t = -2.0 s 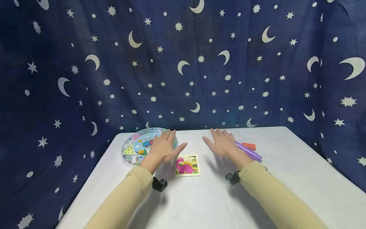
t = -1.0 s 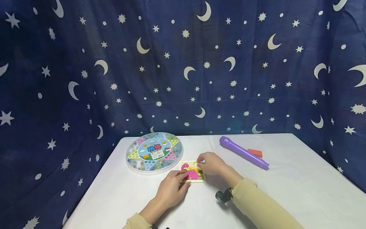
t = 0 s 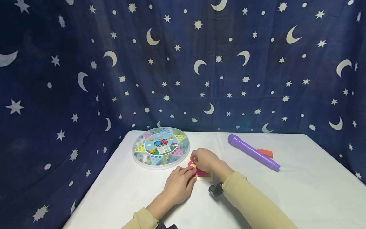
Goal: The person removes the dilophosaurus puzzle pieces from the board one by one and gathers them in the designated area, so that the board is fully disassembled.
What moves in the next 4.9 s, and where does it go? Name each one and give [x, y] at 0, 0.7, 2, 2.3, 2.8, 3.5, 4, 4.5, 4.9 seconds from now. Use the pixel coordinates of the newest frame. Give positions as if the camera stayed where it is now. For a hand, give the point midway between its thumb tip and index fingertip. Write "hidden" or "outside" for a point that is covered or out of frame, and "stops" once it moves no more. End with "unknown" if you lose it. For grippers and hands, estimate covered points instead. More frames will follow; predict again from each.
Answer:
pink dinosaur head puzzle piece: [192, 163] [192, 164] [202, 160] [208, 159] [217, 159] [216, 159] [217, 159] hidden hidden
right hand: [195, 163] [195, 163] [202, 157] [209, 155] [218, 156] [218, 158] [219, 151] [210, 155] [205, 158]

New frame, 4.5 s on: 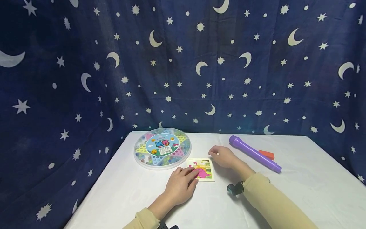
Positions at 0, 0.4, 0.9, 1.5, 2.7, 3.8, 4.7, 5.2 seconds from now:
cream puzzle piece with pink edge: [201, 163] [201, 163] [198, 163] [198, 163] [199, 161] [198, 160] [211, 157] [223, 156]
right hand: [212, 156] [206, 158] [200, 164] [200, 166] [201, 163] [201, 161] [216, 157] [227, 156]

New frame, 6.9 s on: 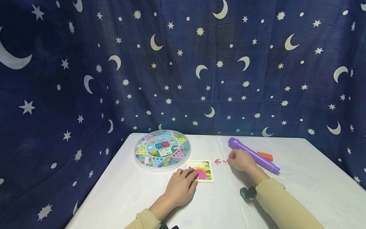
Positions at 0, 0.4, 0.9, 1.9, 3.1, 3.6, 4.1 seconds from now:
right hand: [230, 161] [223, 159] [215, 159] [206, 163] stops

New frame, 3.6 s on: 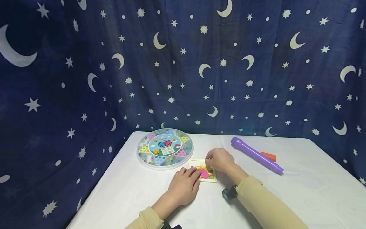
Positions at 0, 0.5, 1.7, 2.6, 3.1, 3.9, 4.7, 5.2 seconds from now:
green and cream corner puzzle piece: [208, 165] [209, 164] [224, 161] [236, 160] [242, 162] [242, 162] hidden hidden
right hand: [208, 163] [209, 164] [223, 157] [239, 158] [246, 160] [245, 164] [242, 164] [222, 160]

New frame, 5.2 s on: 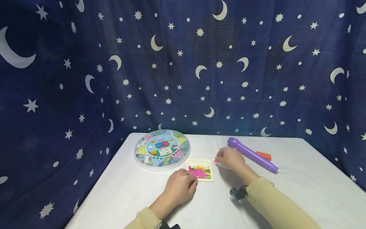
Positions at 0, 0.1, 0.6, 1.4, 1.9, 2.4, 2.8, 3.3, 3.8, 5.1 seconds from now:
pink dinosaur neck puzzle piece: [193, 170] [193, 170] [193, 170] [193, 170] [193, 170] [192, 169] [192, 169] [193, 167] [192, 167] [205, 157]
right hand: [219, 160] [216, 160] [204, 166] [200, 169] [200, 171] [198, 171] [198, 169] [197, 169] [195, 168] [209, 158]

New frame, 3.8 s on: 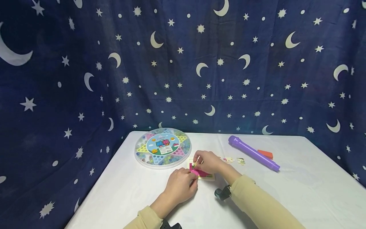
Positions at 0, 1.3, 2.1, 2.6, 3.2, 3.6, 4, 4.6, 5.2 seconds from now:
pink dinosaur neck puzzle piece: [193, 166] [207, 156] [219, 165] [218, 167] hidden hidden hidden hidden hidden
right hand: [196, 167] [210, 157] [221, 165] [222, 168] [215, 166] [211, 166] [210, 166] [207, 166] [204, 167]

